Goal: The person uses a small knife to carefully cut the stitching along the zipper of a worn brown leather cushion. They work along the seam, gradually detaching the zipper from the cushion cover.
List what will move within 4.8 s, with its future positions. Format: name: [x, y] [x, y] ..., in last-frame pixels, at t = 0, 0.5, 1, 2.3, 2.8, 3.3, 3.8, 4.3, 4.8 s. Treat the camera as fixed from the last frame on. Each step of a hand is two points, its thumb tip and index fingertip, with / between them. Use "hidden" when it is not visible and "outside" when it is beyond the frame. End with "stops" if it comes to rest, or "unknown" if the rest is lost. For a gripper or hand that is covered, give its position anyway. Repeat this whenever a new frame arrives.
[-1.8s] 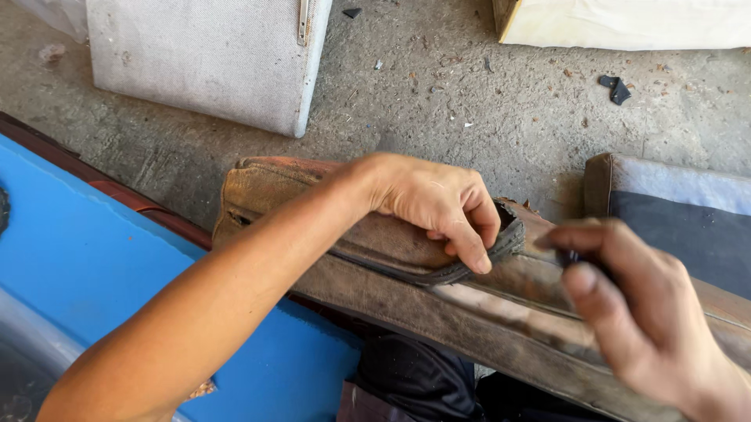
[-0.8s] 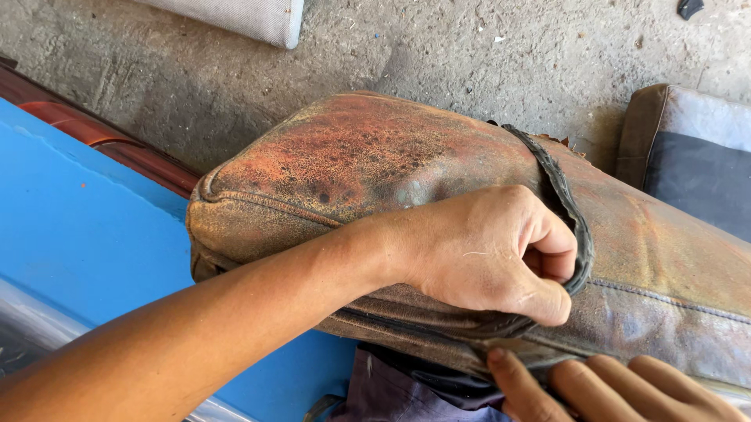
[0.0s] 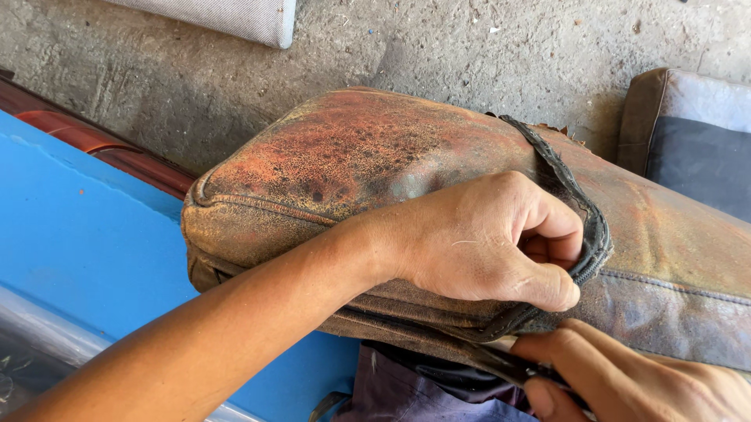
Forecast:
worn brown leather cushion: [505, 234] [517, 230] [518, 226] [529, 236] [533, 243] [579, 236] [617, 262] [558, 266] [582, 308]
small black-handled knife: [516, 368] [509, 377] [541, 371] [541, 355] [541, 352] [495, 324] [487, 320] [522, 314] [530, 297]
left hand: [565, 299]/[541, 288] [569, 300]/[526, 289] [580, 278]/[533, 272] [568, 250]/[514, 249] [567, 239]/[508, 238] [503, 225]/[482, 227] [492, 222]/[480, 222] [610, 259]/[575, 252] [604, 302]/[596, 231]
right hand: [539, 387]/[522, 336] [515, 393]/[503, 355] [530, 380]/[526, 350] [513, 361]/[511, 344] [513, 357]/[514, 342] [480, 333]/[485, 327] [483, 328]/[485, 321] [517, 321]/[502, 287] [548, 314]/[533, 286]

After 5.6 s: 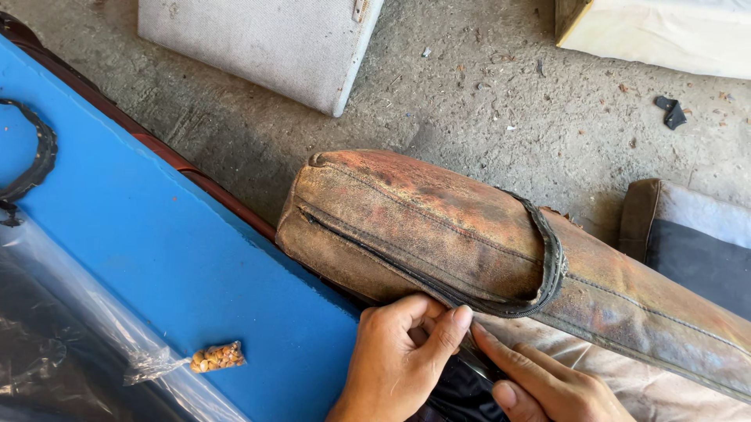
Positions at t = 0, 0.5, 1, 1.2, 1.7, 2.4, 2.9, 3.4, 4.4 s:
worn brown leather cushion: [528, 270] [514, 263] [502, 251] [497, 252] [484, 244] [472, 239] [474, 241] [472, 240] [468, 238]
small black-handled knife: [487, 369] [507, 359] [503, 368] [484, 362] [476, 361] [468, 348] [467, 353] [460, 356] [443, 352]
left hand: [464, 313]/[450, 340] [451, 314]/[452, 323] [439, 314]/[435, 327] [433, 316]/[431, 326] [432, 322]/[434, 326] [431, 325]/[424, 337] [431, 328]/[424, 338] [428, 334]/[421, 345] [422, 342]/[409, 353]
right hand: [500, 386]/[489, 330] [523, 364]/[518, 337] [492, 370]/[501, 336] [481, 375]/[490, 334] [479, 368]/[485, 344] [477, 353]/[477, 333] [467, 359]/[469, 335] [464, 360]/[461, 338] [457, 362]/[448, 341]

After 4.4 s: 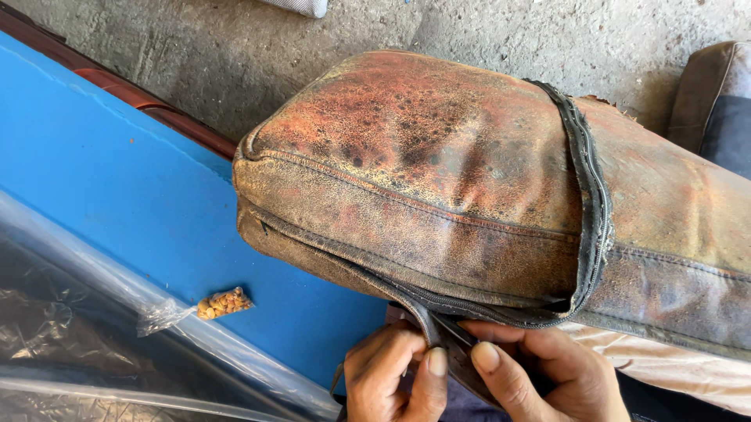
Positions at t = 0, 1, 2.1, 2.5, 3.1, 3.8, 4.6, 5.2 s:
small black-handled knife: [469, 342] [461, 341] [440, 339] [448, 339] [440, 332] stops
left hand: [443, 350]/[428, 355] [433, 363]/[417, 372] [421, 370]/[406, 379] [420, 373]/[404, 381] [421, 374]/[405, 380] [417, 385]/[404, 391] stops
right hand: [486, 356]/[475, 329] [489, 351]/[474, 334] [463, 353]/[450, 333] [472, 352]/[454, 337] [464, 343]/[450, 330] [462, 347]/[448, 335] [462, 339]/[439, 335] [461, 340]/[440, 335]

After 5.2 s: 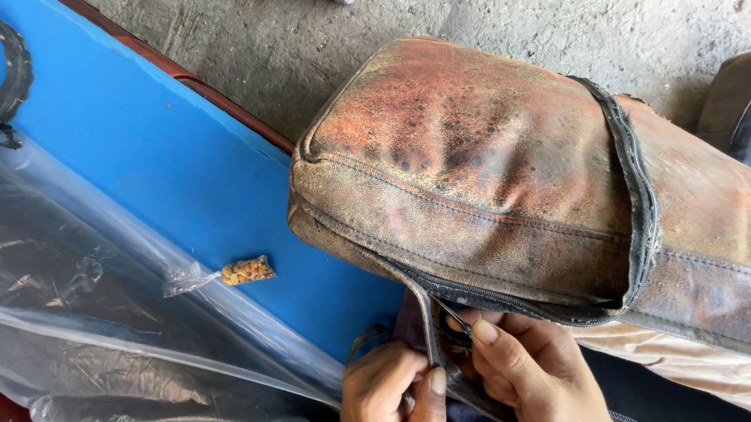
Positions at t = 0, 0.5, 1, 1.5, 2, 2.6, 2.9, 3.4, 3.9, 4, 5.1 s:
worn brown leather cushion: [534, 211] [535, 213] [543, 207] [539, 214] [535, 214] [535, 215] [550, 224] [573, 241] [532, 222] [529, 219] [524, 216]
small black-handled knife: [464, 326] [446, 315] [442, 318] [444, 314] [449, 312] [437, 312] [459, 327] [457, 344] [452, 330] [449, 328] [425, 312]
left hand: [440, 371]/[424, 377] [434, 367]/[424, 372] [431, 368]/[422, 369] [433, 374]/[421, 378] [436, 378]/[423, 380] [432, 380]/[420, 384] [447, 371]/[433, 374] [422, 291]/[408, 316] [396, 304]/[401, 319] [393, 303]/[398, 319] [389, 319]/[384, 338]
right hand: [487, 331]/[464, 325] [466, 329]/[454, 317] [466, 331]/[452, 321] [467, 325]/[444, 318] [473, 326]/[455, 316] [460, 327]/[443, 319] [479, 338]/[456, 321] [478, 357]/[457, 337] [481, 334]/[455, 325] [479, 334]/[456, 325] [447, 324]/[432, 310]

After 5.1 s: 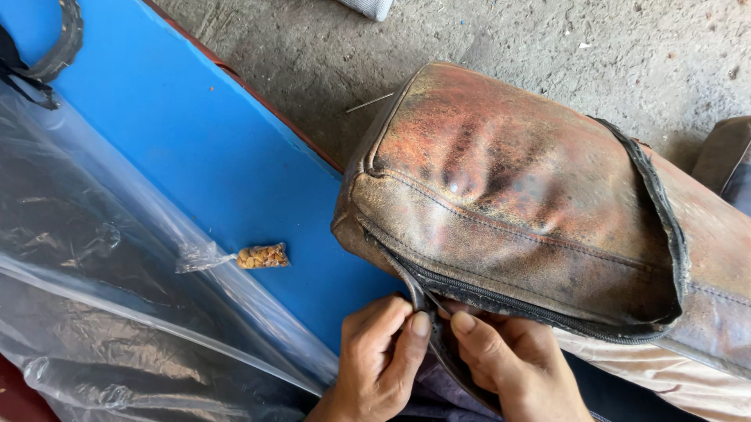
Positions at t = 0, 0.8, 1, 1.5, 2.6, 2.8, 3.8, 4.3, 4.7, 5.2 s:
worn brown leather cushion: [557, 229] [562, 231] [564, 230] [564, 231] [563, 235] [561, 236] [571, 235] [562, 238] [565, 234] [582, 243]
small black-handled knife: [444, 312] [442, 311] [443, 308] [432, 300] [419, 303] [418, 304] [412, 296] [410, 293] [409, 296] [444, 307]
left hand: [423, 312]/[412, 330] [420, 322]/[404, 341] [422, 322]/[406, 341] [422, 325]/[411, 338] [405, 342]/[398, 357] [406, 342]/[400, 358] [398, 341]/[396, 353] [402, 342]/[401, 349] [397, 344]/[394, 354] [406, 257]/[387, 278]
right hand: [465, 324]/[448, 312] [466, 322]/[444, 313] [464, 315]/[442, 311] [448, 308]/[443, 318] [441, 322]/[429, 315] [437, 320]/[425, 313] [431, 309]/[423, 306] [421, 300]/[415, 299] [425, 307]/[418, 302] [459, 320]/[446, 306]

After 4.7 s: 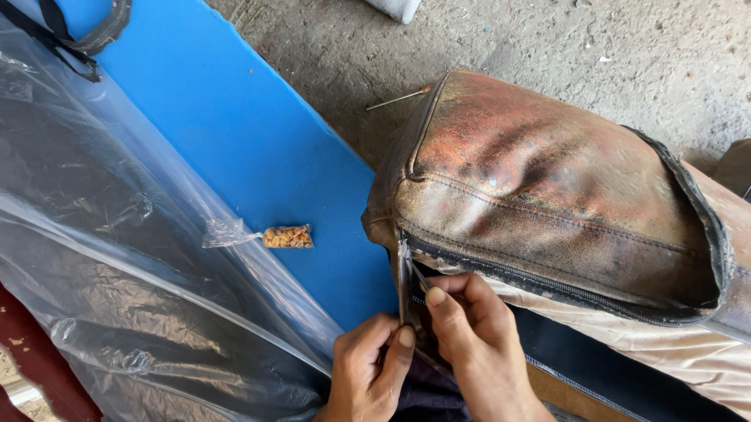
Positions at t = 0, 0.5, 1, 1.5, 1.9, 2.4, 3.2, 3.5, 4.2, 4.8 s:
worn brown leather cushion: [575, 229] [593, 234] [582, 231] [573, 232] [565, 236] [576, 241] [592, 249] [593, 251] [571, 250] [542, 260]
small black-handled knife: [422, 282] [454, 297] [460, 287] [496, 294] [517, 298] [498, 292] [518, 308] [494, 295] [493, 296] [487, 297]
left hand: [410, 326]/[406, 337] [426, 241]/[405, 262] [425, 243]/[417, 263] [465, 278]/[456, 294] [477, 284]/[468, 296] [476, 288]/[466, 302] [463, 305]/[449, 318] [463, 305]/[451, 318] [460, 301]/[448, 315] [456, 311]/[441, 322]
right hand: [439, 293]/[431, 290] [468, 309]/[456, 297] [489, 308]/[475, 292] [513, 325]/[525, 271] [540, 336]/[539, 276] [539, 338]/[527, 289] [574, 354]/[545, 305] [564, 340]/[535, 292] [539, 367]/[514, 296] [503, 340]/[508, 304]

